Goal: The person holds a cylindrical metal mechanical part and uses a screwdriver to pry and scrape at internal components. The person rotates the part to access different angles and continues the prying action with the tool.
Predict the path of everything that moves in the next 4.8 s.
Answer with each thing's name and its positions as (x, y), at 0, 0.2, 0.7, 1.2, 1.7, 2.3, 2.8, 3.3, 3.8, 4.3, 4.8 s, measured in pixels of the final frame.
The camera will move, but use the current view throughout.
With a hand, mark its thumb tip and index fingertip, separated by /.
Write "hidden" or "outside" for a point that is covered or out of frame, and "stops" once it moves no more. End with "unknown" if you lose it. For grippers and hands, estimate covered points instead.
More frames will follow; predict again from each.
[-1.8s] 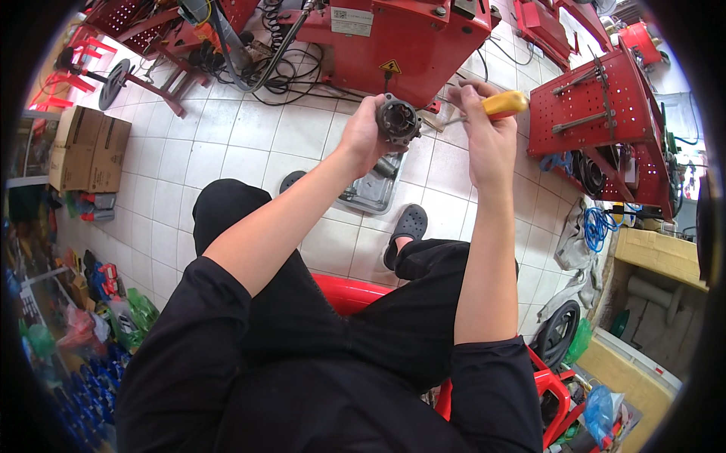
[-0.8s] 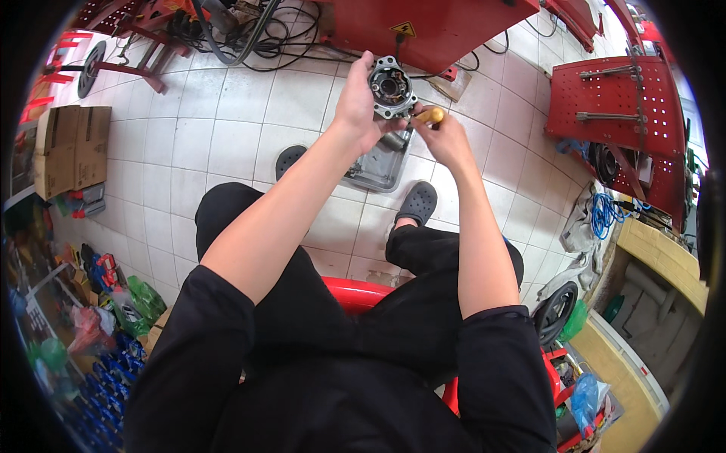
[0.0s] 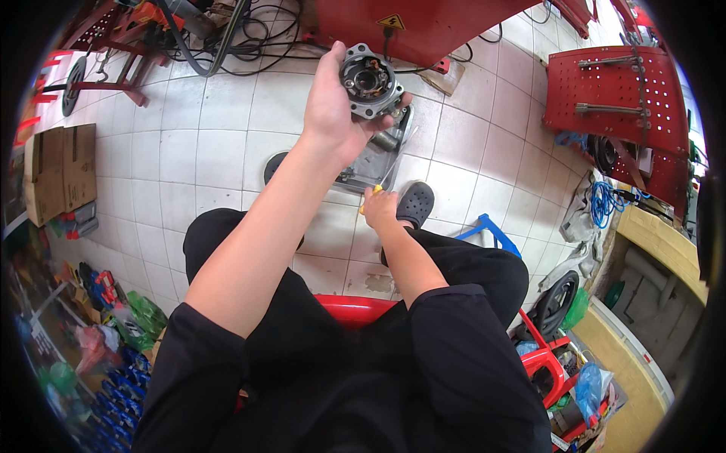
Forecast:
round metal motor end cap: (368, 82) (372, 87) (375, 92) (371, 91) (371, 95) (369, 106) (367, 60) (406, 97) (406, 106) (395, 105) (400, 107)
dark cylindrical motor body: (385, 142) (385, 142) (385, 142) (385, 142) (385, 142) (401, 128) (420, 112) (430, 150) (433, 138) (430, 143) (433, 145)
left hand: (339, 48)/(378, 65) (342, 55)/(383, 74) (350, 58)/(387, 81) (350, 58)/(386, 80) (349, 62)/(385, 82) (343, 86)/(378, 92) (336, 39)/(375, 43) (389, 65)/(410, 76) (402, 83)/(412, 90) (375, 85)/(408, 87) (380, 90)/(409, 86)
right hand: (371, 206)/(373, 197) (366, 205)/(368, 197) (354, 210)/(356, 200) (352, 200)/(351, 189) (367, 182)/(373, 171) (377, 141)/(380, 135) (416, 130)/(431, 103) (415, 171)/(450, 136) (424, 159)/(453, 127) (421, 163)/(452, 137) (424, 166)/(455, 139)

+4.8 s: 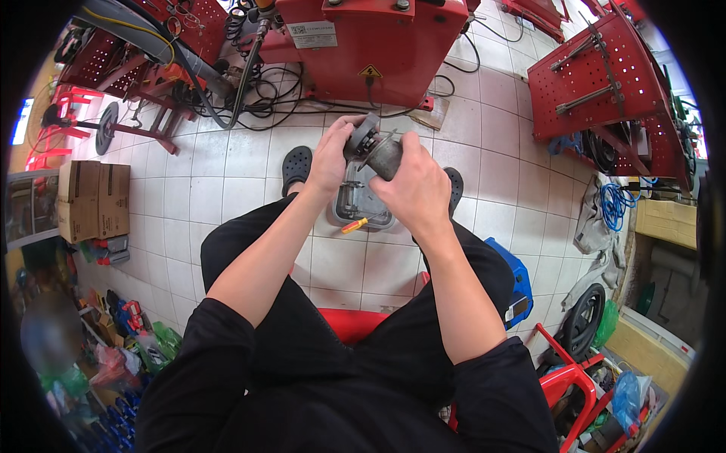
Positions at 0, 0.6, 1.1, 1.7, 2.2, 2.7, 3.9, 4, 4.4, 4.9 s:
round metal motor end cap: (362, 136) (358, 139) (351, 140) (366, 144) (367, 145) (365, 148) (384, 126) (384, 126) (384, 128) (382, 141)
dark cylindrical motor body: (385, 157) (388, 162) (389, 165) (393, 164) (377, 166) (372, 167) (375, 169) (377, 168) (376, 172) (366, 190)
left hand: (344, 125)/(368, 118) (342, 126)/(365, 123) (338, 128)/(364, 124) (354, 131)/(366, 133) (360, 130)/(379, 123) (355, 125)/(376, 129) (341, 116)/(375, 119) (349, 122)/(376, 119) (353, 124)/(376, 119) (348, 126)/(388, 131)
right hand: (385, 177)/(405, 151) (384, 182)/(400, 155) (384, 181)/(397, 154) (390, 177)/(402, 153) (379, 181)/(394, 149) (373, 179)/(392, 146) (389, 153)/(372, 151) (389, 153)/(375, 148) (385, 153)/(371, 149) (400, 164)/(360, 167)

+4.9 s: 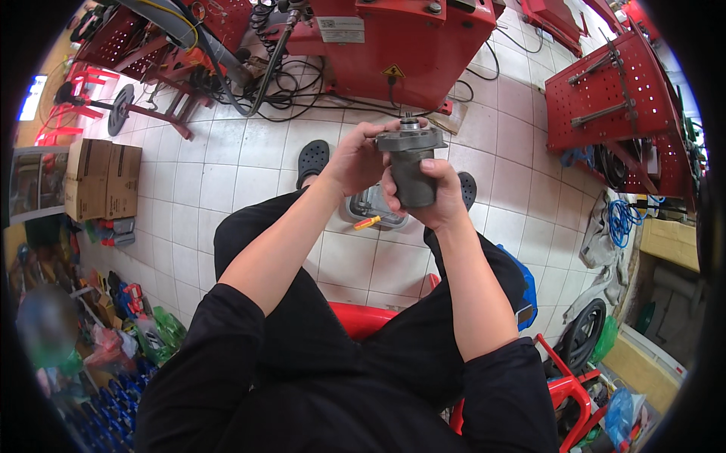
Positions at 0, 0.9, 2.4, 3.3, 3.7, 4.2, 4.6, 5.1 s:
round metal motor end cap: (410, 138) (375, 172) (406, 133) (404, 130) (395, 136) (369, 130) (357, 135) (362, 147)
dark cylindrical motor body: (414, 177) (396, 199) (410, 169) (409, 166) (397, 159) (381, 155) (373, 159) (370, 169)
left hand: (376, 121)/(413, 130) (376, 115)/(400, 146) (386, 124)/(408, 123) (369, 110)/(393, 103) (364, 120)/(410, 137) (337, 122)/(384, 126) (332, 134)/(373, 129) (336, 143)/(378, 143)
right hand: (428, 162)/(387, 162) (384, 200)/(376, 190) (409, 147)/(396, 159) (408, 145)/(397, 158) (387, 164)/(405, 151) (418, 158)/(426, 170) (394, 204)/(396, 205) (387, 198)/(389, 197)

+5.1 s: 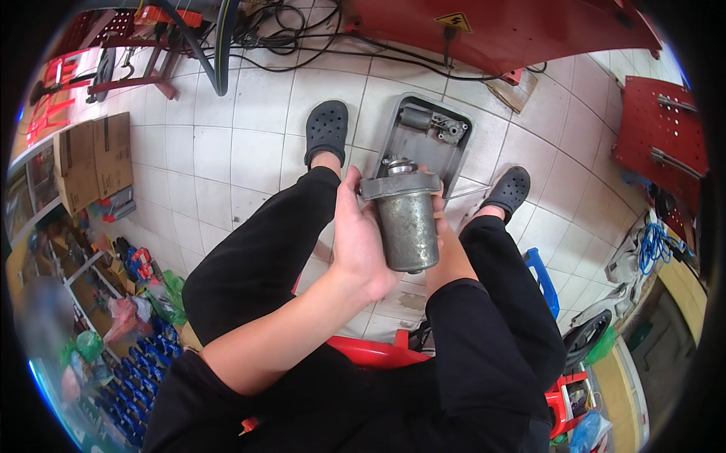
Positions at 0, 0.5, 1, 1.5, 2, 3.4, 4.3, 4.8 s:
round metal motor end cap: (399, 183) (409, 181) (447, 197) (444, 199) (446, 178) (446, 207) stops
dark cylindrical motor body: (408, 230) (413, 236) (448, 246) (443, 246) (447, 226) (439, 251) (440, 246) (437, 242)
left hand: (355, 170)/(427, 178) (343, 159)/(438, 179) (382, 161)/(477, 198) (425, 171)/(467, 196) (430, 165)/(451, 170) (434, 201)/(443, 182) (430, 197)/(436, 177) (424, 196)/(435, 178)
right hand: (419, 176)/(421, 173) (426, 168)/(430, 161) (519, 230)/(523, 209) (458, 264)/(465, 252) (462, 242)/(468, 235) (454, 253)/(467, 248) stops

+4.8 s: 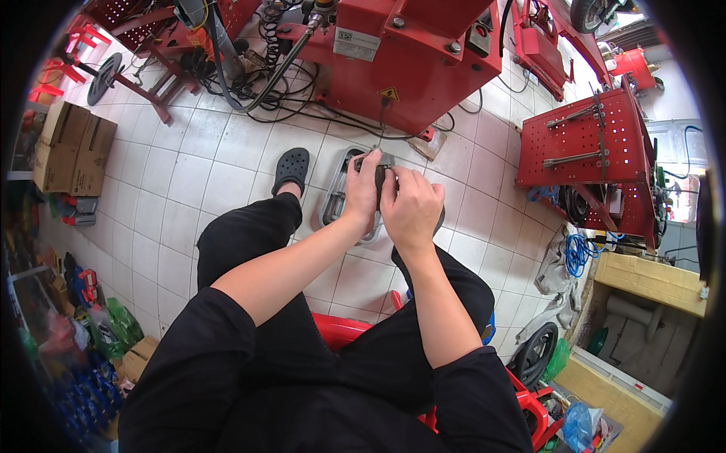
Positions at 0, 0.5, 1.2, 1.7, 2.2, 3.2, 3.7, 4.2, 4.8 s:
round metal motor end cap: (385, 161) (384, 162) (373, 152) (357, 151) (352, 141) (323, 96) (326, 97) (329, 97) (335, 98)
yellow-handled screwdriver: hidden hidden (387, 218) (387, 218) (359, 242) (366, 203) stops
dark cylindrical motor body: (381, 187) (381, 187) (379, 180) (362, 179) (359, 169) (335, 125) stops
left hand: (374, 151)/(377, 155) (373, 153)/(376, 156) (356, 142)/(382, 158) (342, 145)/(373, 158) (332, 134)/(363, 145) (307, 85)/(327, 94) (310, 87)/(331, 97) (313, 89)/(333, 96) (318, 91)/(335, 98)
right hand: (391, 175)/(395, 173) (387, 178)/(397, 178) (417, 173)/(418, 182) (360, 229)/(369, 229) (364, 207)/(375, 205) (375, 199)/(367, 210) (376, 198)/(366, 210) (366, 200)/(368, 207) (364, 203)/(366, 208)

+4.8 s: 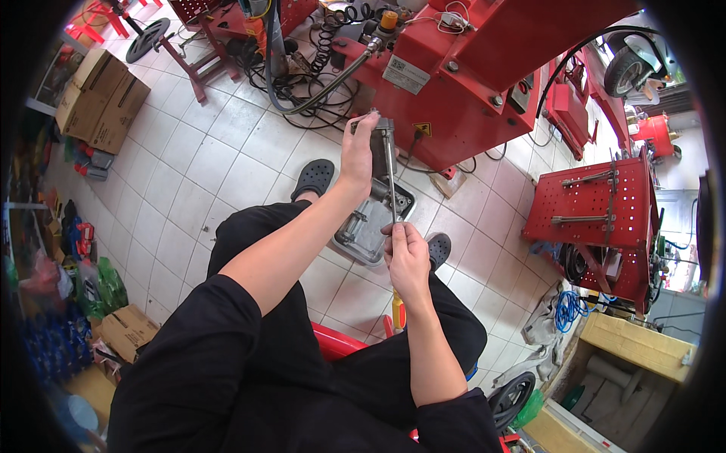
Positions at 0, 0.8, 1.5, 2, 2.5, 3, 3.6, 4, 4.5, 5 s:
round metal motor end cap: (382, 125) (386, 129) (392, 133) (395, 136) (398, 140) (400, 144) (402, 147) (403, 150) stops
yellow-handled screwdriver: (395, 233) (393, 234) (394, 237) (394, 238) (397, 241) (397, 243) (397, 244) (395, 245) (399, 250) (400, 251)
dark cylindrical motor body: (380, 154) (384, 159) (387, 162) (390, 166) (392, 169) (393, 173) (394, 176) (395, 178) stops
left hand: (369, 115)/(381, 124) (374, 119)/(381, 125) (380, 124)/(387, 128) (382, 126)/(390, 131) (386, 130)/(392, 136) (388, 133)/(394, 139) (391, 137)/(396, 142) (393, 139)/(396, 142) (394, 141)/(396, 147) (396, 144)/(397, 148)
right hand: (388, 228)/(388, 234) (390, 225)/(386, 232) (391, 223)/(388, 228) (388, 223)/(387, 228) (390, 221)/(387, 227) (395, 219)/(387, 226) (395, 217)/(387, 222) (396, 217)/(388, 221) (397, 217)/(392, 223) (398, 216)/(394, 221)

